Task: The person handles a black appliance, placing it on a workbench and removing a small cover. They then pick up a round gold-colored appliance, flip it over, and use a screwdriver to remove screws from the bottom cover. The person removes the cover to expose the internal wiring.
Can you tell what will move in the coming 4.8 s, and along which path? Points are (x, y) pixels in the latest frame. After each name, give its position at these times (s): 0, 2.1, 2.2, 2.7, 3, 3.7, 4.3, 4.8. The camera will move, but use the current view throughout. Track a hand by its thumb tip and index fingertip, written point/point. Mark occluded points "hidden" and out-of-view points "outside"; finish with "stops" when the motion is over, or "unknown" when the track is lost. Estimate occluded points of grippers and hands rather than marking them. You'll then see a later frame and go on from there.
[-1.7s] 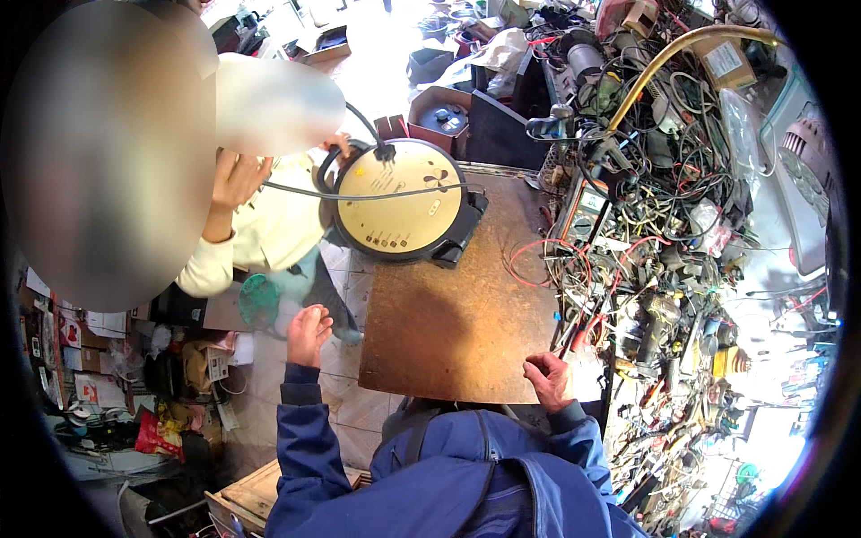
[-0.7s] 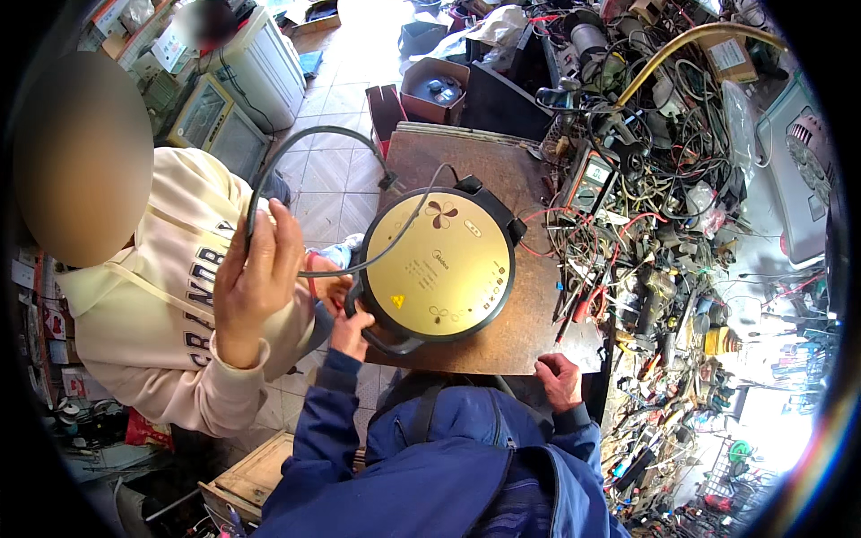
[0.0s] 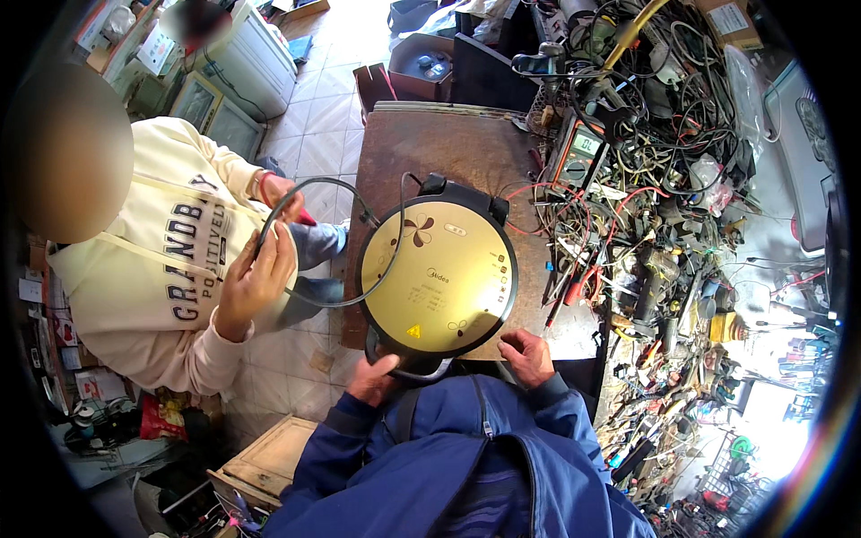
left hand: (394, 358)/(388, 331) (342, 282)/(335, 278) (341, 282)/(332, 278) (344, 282)/(333, 278) (348, 283)/(336, 276) (358, 281)/(348, 279) (368, 259)/(369, 257) (364, 264)/(376, 263)
right hand: (502, 345)/(504, 339) (478, 249)/(504, 216) (480, 247)/(504, 218) (483, 245)/(506, 225) (486, 244)/(501, 219) (482, 249)/(501, 228) (498, 359)/(500, 324) (441, 366)/(434, 342)

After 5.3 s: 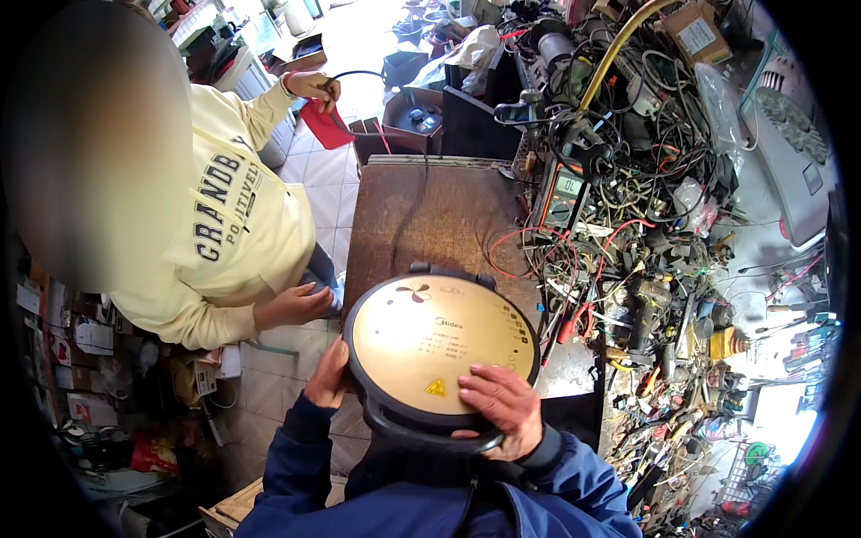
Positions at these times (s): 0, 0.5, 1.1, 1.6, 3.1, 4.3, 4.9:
round gold and black electric griddle: (441, 347) (447, 288) (439, 279) (440, 272) (458, 288) (507, 309) (507, 309)
left hand: (343, 350)/(364, 327) (387, 314)/(358, 260) (394, 261)/(375, 248) (347, 280)/(338, 269) (396, 380)/(395, 339) (374, 368)/(367, 325) (355, 365)/(350, 331)
right hand: (454, 432)/(463, 392) (514, 208)/(506, 230) (463, 197)/(466, 223) (521, 246)/(526, 250) (522, 443)/(523, 442) (698, 434)/(695, 434) (725, 409)/(721, 412)

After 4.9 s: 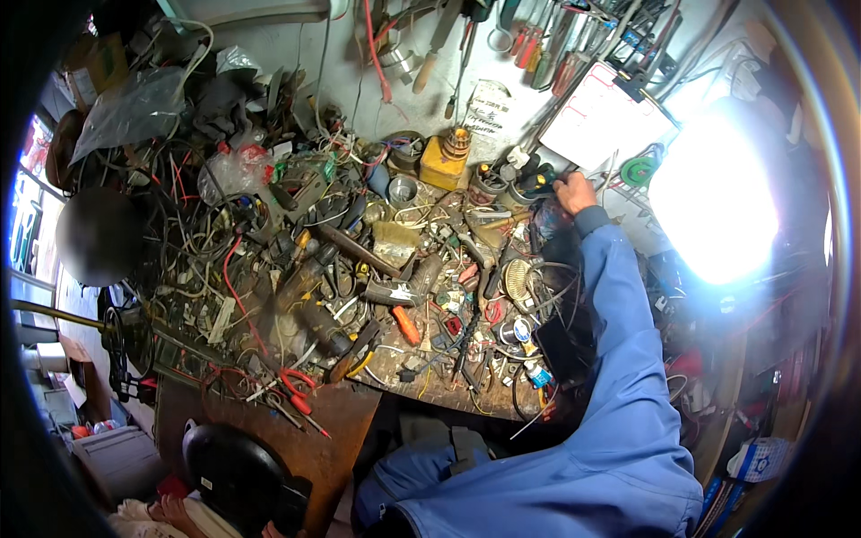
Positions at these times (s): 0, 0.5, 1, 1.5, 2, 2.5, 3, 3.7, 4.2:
round gold and black electric griddle: (239, 482) (222, 479) (217, 484) stops
screwdriver with green and black handle: hidden hidden (459, 349) (299, 498) (290, 495) (283, 492) stops
left hand: (298, 529)/(270, 520) (301, 533)/(269, 523) (305, 526)/(272, 514) (309, 510)/(276, 497) (308, 509)/(276, 496) (309, 508)/(275, 495) (309, 508)/(275, 494) (306, 522)/(268, 512) (305, 524)/(267, 513)
right hand: (553, 187)/(554, 190) (571, 178)/(575, 177) (471, 351)/(465, 337) (301, 500)/(295, 492) (292, 497)/(283, 489) (290, 496)/(284, 492) (287, 493)/(281, 493) (286, 493)/(284, 489) (284, 495)/(267, 487)

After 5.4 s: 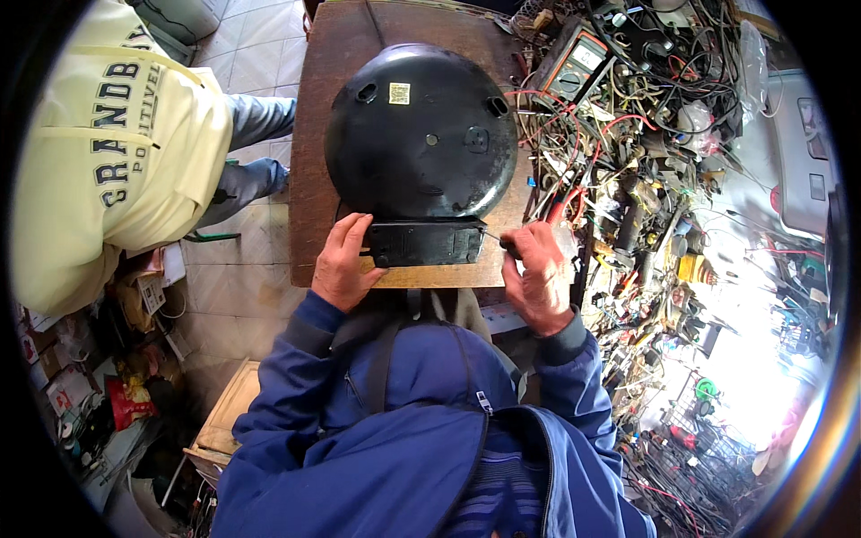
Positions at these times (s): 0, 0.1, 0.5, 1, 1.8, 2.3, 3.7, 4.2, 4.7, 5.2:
screwdriver with green and black handle: (507, 243) (514, 245) (518, 252) (419, 280) (385, 262) (379, 260) (399, 263) (399, 263) (402, 265) (393, 244)
right hand: (509, 251)/(511, 240) (509, 246)/(515, 239) (516, 258)/(520, 248) (415, 285)/(422, 272) (386, 280)/(395, 277) (367, 275)/(383, 272) (393, 271)/(397, 261) (402, 282)/(399, 263) (405, 275)/(412, 272) (394, 251)/(402, 250)

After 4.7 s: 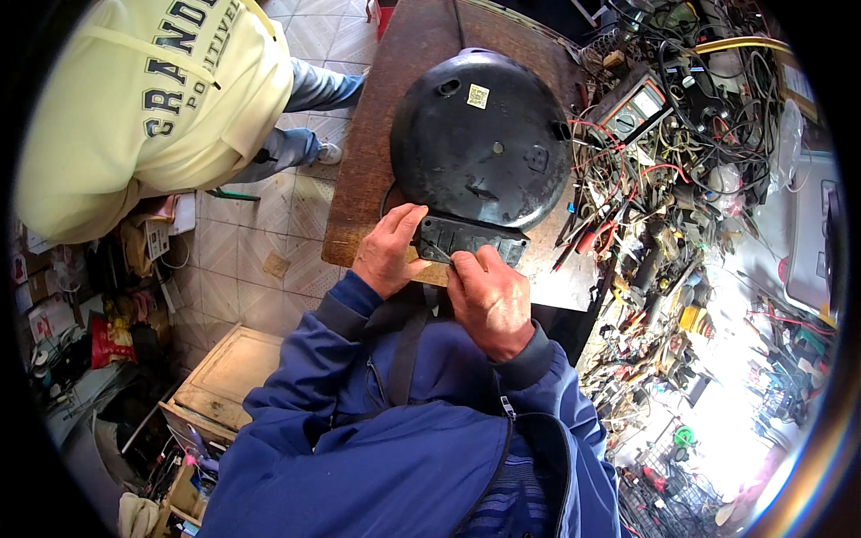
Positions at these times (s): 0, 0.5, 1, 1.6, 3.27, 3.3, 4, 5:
screwdriver with green and black handle: (452, 262) (450, 241) (433, 238) (433, 235) (447, 237) (447, 237) (489, 260) (543, 323)
left hand: (422, 258)/(424, 206) (422, 259)/(424, 207) (422, 253)/(422, 207) (423, 247)/(423, 208) (422, 257)/(423, 206) (422, 257)/(423, 206) (421, 260)/(425, 205) (448, 264)/(474, 226)
right hand: (453, 273)/(462, 271) (449, 247)/(458, 248) (428, 255)/(438, 251) (428, 254)/(425, 234) (449, 258)/(448, 234) (449, 259)/(447, 234) (494, 270)/(485, 255) (535, 319)/(546, 312)

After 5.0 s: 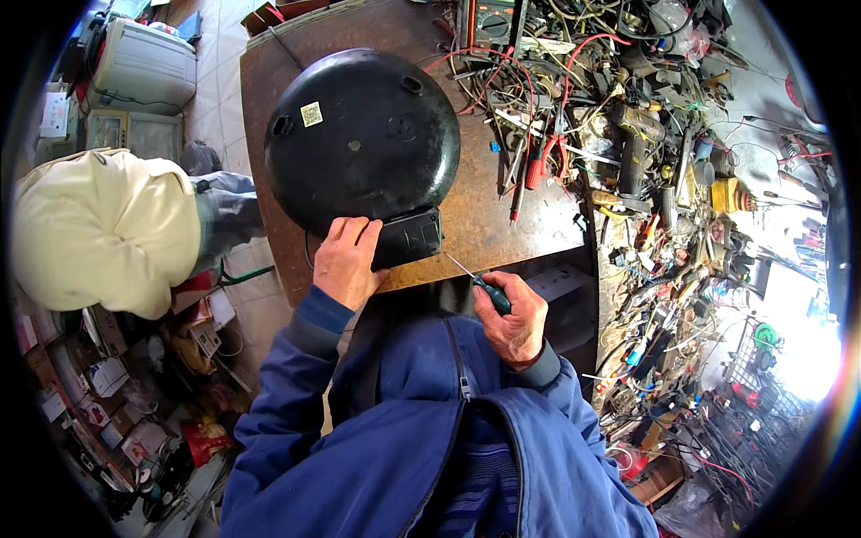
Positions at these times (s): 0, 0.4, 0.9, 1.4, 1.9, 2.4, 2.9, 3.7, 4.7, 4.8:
screwdriver with green and black handle: (490, 291) (514, 269) (497, 234) (468, 290) (466, 292) (460, 282) (444, 266) (488, 251) (440, 266) (441, 266)
left hand: (380, 268)/(379, 223) (379, 268)/(378, 225) (386, 279)/(380, 220) (424, 261)/(418, 214) (425, 261)/(418, 214) (423, 260)/(417, 213) (425, 261)/(421, 213) (422, 266)/(418, 249) stops
right hand: (477, 291)/(488, 277) (507, 269)/(514, 252) (489, 240)/(498, 228) (464, 298)/(467, 276) (463, 300)/(467, 278) (463, 306)/(462, 283) (446, 286)/(452, 281) (481, 261)/(472, 250) (452, 304)/(444, 270) (453, 304)/(445, 269)

